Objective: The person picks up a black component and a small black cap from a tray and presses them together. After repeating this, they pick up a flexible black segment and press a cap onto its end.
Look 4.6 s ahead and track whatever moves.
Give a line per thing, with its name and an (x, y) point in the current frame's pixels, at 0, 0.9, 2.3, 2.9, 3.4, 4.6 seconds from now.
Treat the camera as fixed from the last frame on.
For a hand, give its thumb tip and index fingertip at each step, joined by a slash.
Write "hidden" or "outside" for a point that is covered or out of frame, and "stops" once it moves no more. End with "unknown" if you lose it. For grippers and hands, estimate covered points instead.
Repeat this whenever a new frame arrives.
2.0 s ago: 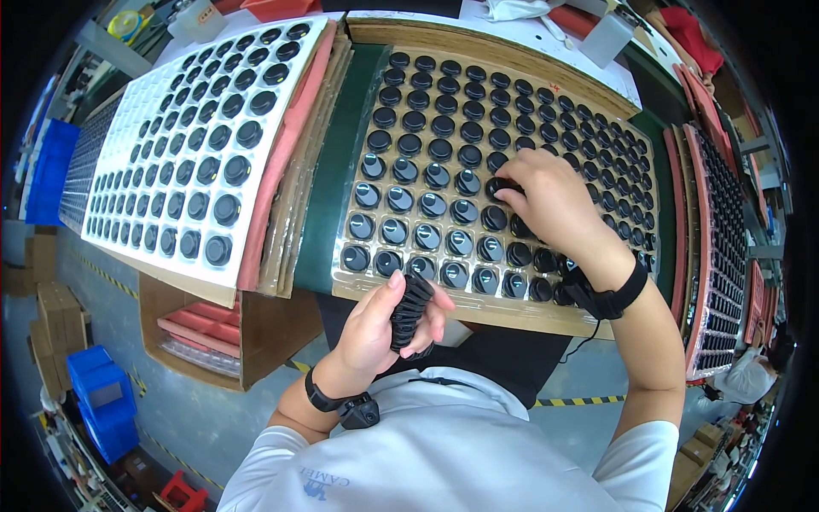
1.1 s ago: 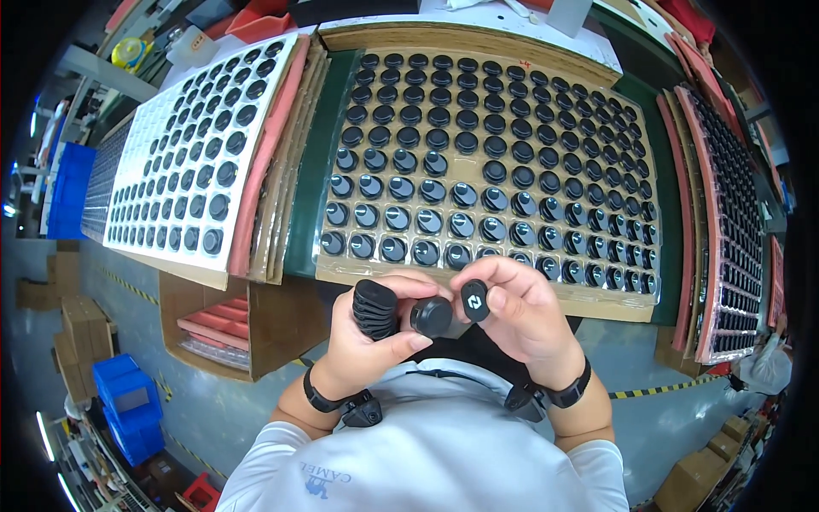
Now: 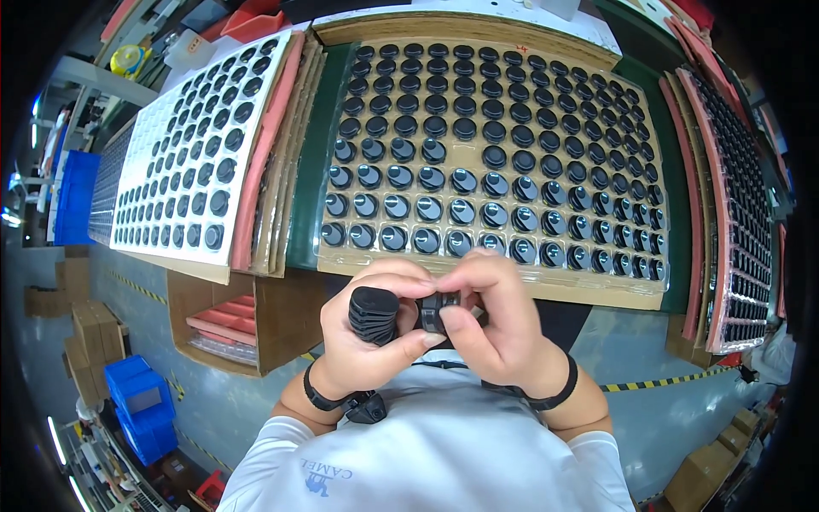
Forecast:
stack of black oval caps: (374, 315) (364, 309) (396, 297) (405, 299) (400, 299) (377, 310)
round black component: (431, 314) (423, 307) (468, 156) (459, 157) stops
round black component: (494, 156) (494, 156) (494, 156) (494, 156) (494, 160) (434, 309)
small black oval cap: (449, 308) (444, 301) (467, 150) (459, 153) stops
small black oval cap: hidden hidden hidden (413, 269) (502, 153) (475, 296)
left hand: (431, 336)/(425, 287) (426, 336)/(416, 285) (384, 261)/(435, 300) (396, 258)/(445, 295) (388, 260)/(441, 299) (433, 338)/(427, 284)
right hand: (455, 314)/(454, 285) (453, 301)/(451, 267) (475, 159)/(480, 141) (427, 278)/(422, 260) (513, 153)/(508, 137) (497, 286)/(465, 272)

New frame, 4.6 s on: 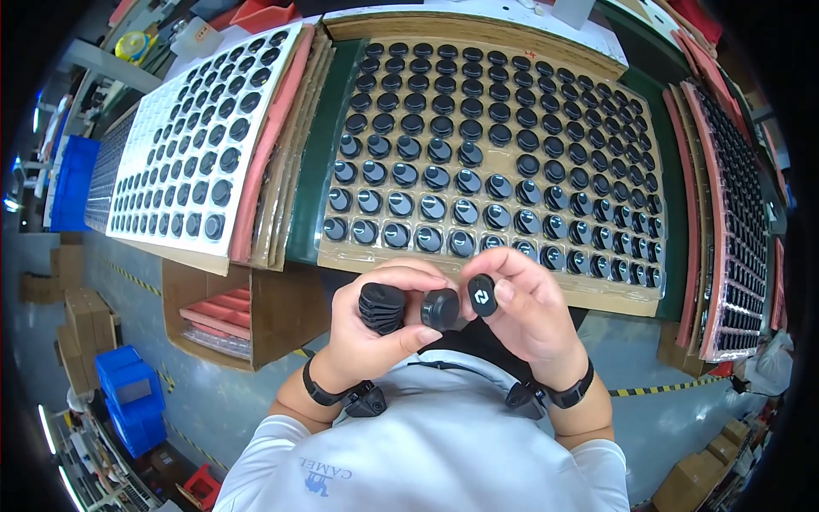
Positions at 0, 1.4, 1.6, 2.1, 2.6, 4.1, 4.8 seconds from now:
stack of black oval caps: (381, 307) (380, 321) (376, 319) (381, 309) (396, 299) (420, 315) (408, 313)
round black component: (440, 308) (440, 314) (436, 313) (432, 306) (489, 183) (498, 159) (498, 159)
small black oval cap: (482, 296) (470, 307) (467, 309) (452, 306) (501, 182) (499, 156) (499, 156)
small black oval cap: hidden hidden hidden hidden hidden (460, 242) (540, 155)
left hand: (438, 337)/(433, 283) (437, 336)/(437, 286) (434, 338)/(434, 288) (435, 335)/(430, 279) (435, 315)/(440, 293) (452, 329)/(457, 325) (439, 329)/(449, 323)
right hand: (505, 287)/(472, 272) (486, 303)/(477, 274) (468, 311)/(460, 280) (451, 325)/(464, 289) (507, 191)/(509, 167) (473, 274)/(467, 253) (544, 163)/(548, 149)

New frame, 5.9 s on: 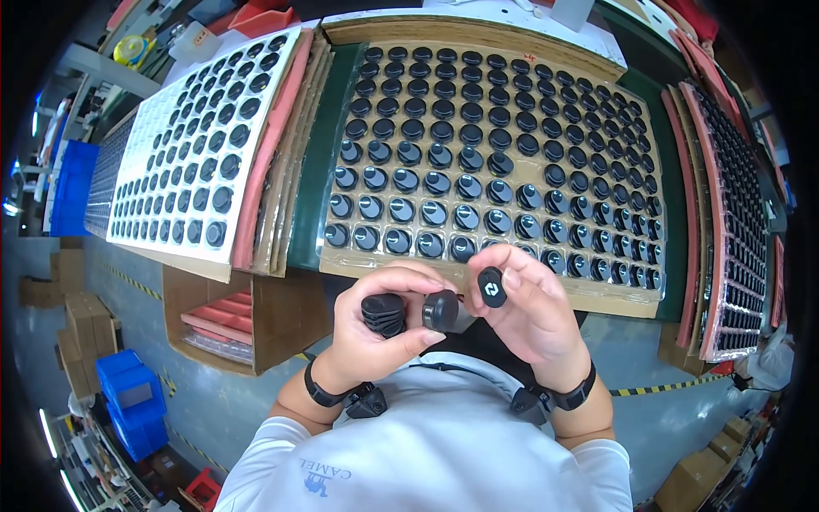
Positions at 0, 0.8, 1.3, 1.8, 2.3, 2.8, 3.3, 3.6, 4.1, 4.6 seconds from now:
stack of black oval caps: (384, 314) (385, 334) (381, 335) (382, 328) (387, 308) (404, 308) (428, 304) (432, 304) (419, 307) (409, 303)
round black component: (440, 310) (443, 316) (438, 322) (435, 317) (487, 236) (527, 167) stops
round black component: (554, 175) (554, 175) (554, 175) (554, 175) (554, 175) (554, 175) (554, 175) (554, 175) (554, 171) (467, 286)
small black oval cap: (491, 288) (459, 308) (453, 311) (453, 314) (495, 235) (530, 163) stops
small black oval cap: hidden hidden hidden hidden hidden hidden hidden (451, 293) (559, 167) (471, 274)
left hand: (441, 339)/(435, 290) (435, 338)/(437, 294) (432, 340)/(432, 298) (433, 341)/(430, 292) (435, 330)/(433, 273) (444, 327)/(454, 299) (459, 321)/(473, 305) (458, 322)/(471, 308) (452, 320)/(457, 317) (455, 312)/(452, 278)
right hand: (517, 273)/(482, 264) (476, 306)/(465, 280) (463, 330)/(457, 284) (449, 346)/(458, 291) (506, 250)/(503, 218) (540, 171)/(545, 158) (455, 301)/(448, 276) (459, 303)/(456, 279) (559, 175)/(558, 159) (475, 292)/(477, 268)

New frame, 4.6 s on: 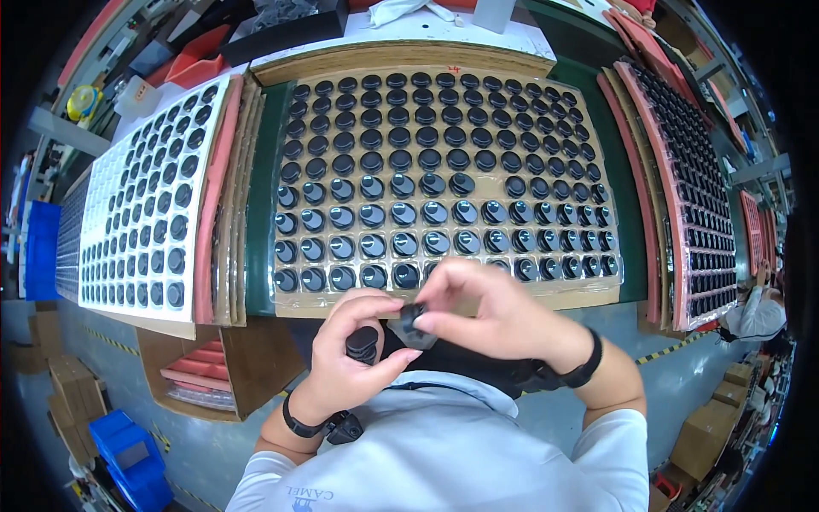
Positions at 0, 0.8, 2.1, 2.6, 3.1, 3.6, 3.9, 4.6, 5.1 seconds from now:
stack of black oval caps: (362, 344) (347, 353) (342, 372) (352, 360) (354, 358) (361, 358) (382, 361) (369, 362) (361, 349)
round black component: (413, 321) (395, 344) (389, 359) (393, 352) (491, 182) (486, 190) stops
round black component: (514, 186) (514, 186) (514, 186) (514, 186) (514, 186) (514, 186) (514, 186) (517, 185) (443, 302)
small black oval cap: (413, 311) (442, 328) (404, 358) (409, 350) (498, 178) (487, 188) stops
small black oval cap: hidden hidden hidden hidden hidden hidden hidden (531, 179) (455, 299)
left hand: (409, 345)/(399, 314) (405, 369)/(388, 321) (398, 376)/(385, 333) (404, 374)/(391, 320) (399, 374)/(396, 316) (405, 367)/(401, 311) (412, 367)/(403, 291) (411, 368)/(406, 365) (405, 356)/(406, 340)
right hand: (424, 324)/(422, 300) (460, 311)/(429, 301) (420, 365)/(412, 318) (421, 363)/(416, 331) (505, 186)/(508, 170) (491, 207)/(490, 185) (412, 353)/(401, 332) (529, 185)/(532, 170) (474, 304)/(461, 285)

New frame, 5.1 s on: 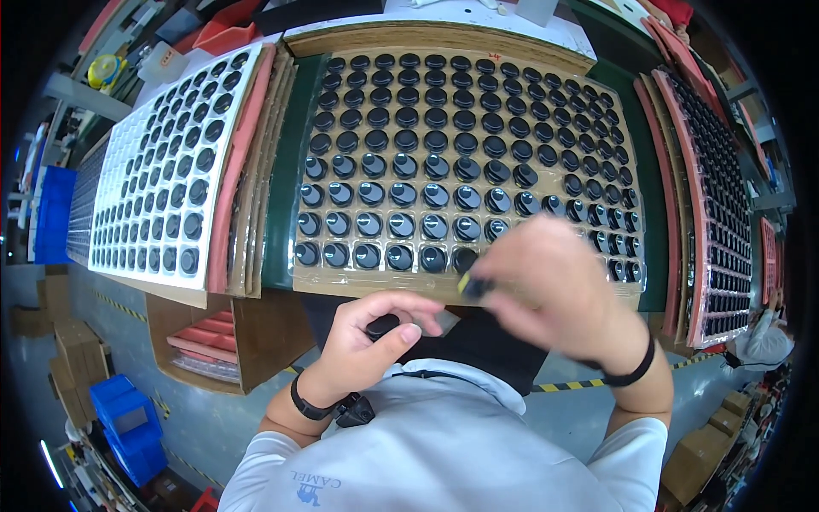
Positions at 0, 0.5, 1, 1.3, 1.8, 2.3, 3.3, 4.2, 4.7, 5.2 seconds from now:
stack of black oval caps: (383, 326) (375, 343) (376, 338) (373, 349) (376, 358) (374, 358) (358, 347) (372, 325) (386, 338) (408, 341)
round black component: (475, 285) (428, 345) (434, 341) (432, 340) (431, 345) (430, 344) (413, 335) (561, 174) (557, 175) (553, 177)
small black oval cap: (486, 284) (485, 299) (484, 314) (450, 334) (446, 338) (451, 337) (433, 332) (568, 170) (562, 172) (555, 174)
left hand: (428, 337)/(430, 322) (427, 359)/(429, 315) (434, 366)/(424, 312) (433, 357)/(423, 312) (434, 360)/(425, 318) (432, 361)/(423, 321) (420, 360)/(406, 309) (381, 333)/(414, 292) (354, 302)/(426, 272) (387, 309)/(435, 265)
right hand: (504, 291)/(495, 271) (457, 354)/(446, 341) (507, 306)/(472, 291) (476, 346)/(474, 299) (453, 334)/(448, 307) (450, 329)/(449, 301) (428, 357)/(433, 311) (573, 181)/(574, 164) (528, 224)/(527, 201) (420, 342)/(413, 320)

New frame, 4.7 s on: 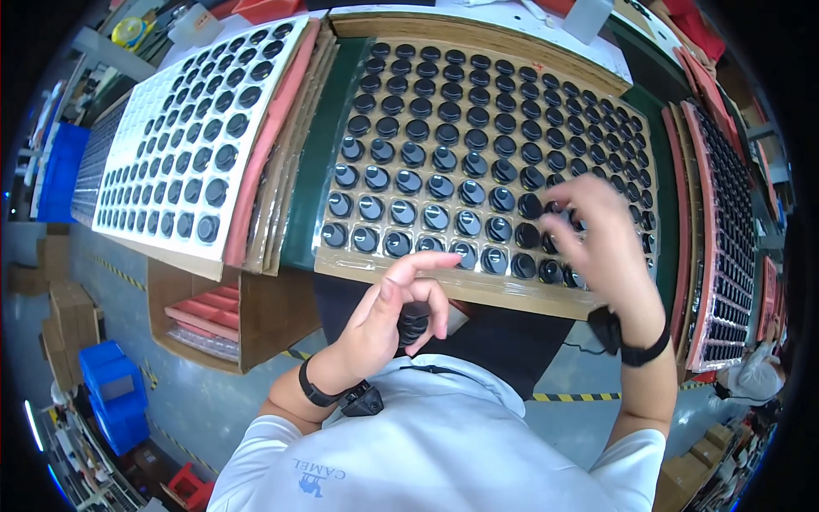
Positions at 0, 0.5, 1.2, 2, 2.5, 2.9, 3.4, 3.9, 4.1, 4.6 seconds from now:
stack of black oval caps: (412, 323) (433, 328) hidden hidden (376, 300) (400, 305) (399, 316) (403, 329) stops
round black component: (607, 199) (607, 199) (600, 192) (456, 264) (456, 283) (465, 292) (468, 301) (471, 314) stops
small black oval cap: hidden hidden (605, 193) hidden hidden (509, 287) (493, 298) (489, 312) (495, 311) (480, 316)
left hand: (388, 281)/(455, 261) (422, 292)/(462, 256) (428, 298)/(458, 289) (409, 277)/(397, 240) (419, 299)/(403, 257) (444, 313)/(440, 272) (448, 326)/(449, 284) (452, 337)/(455, 292) stops
right hand: (555, 227)/(557, 205) (443, 330)/(440, 307) (607, 196)/(610, 182) (442, 272)/(454, 253) (460, 285)/(446, 267) (530, 279)/(494, 257) (487, 300)/(483, 272) (487, 310)/(480, 286) (504, 300)/(488, 286) (491, 324)/(484, 283)

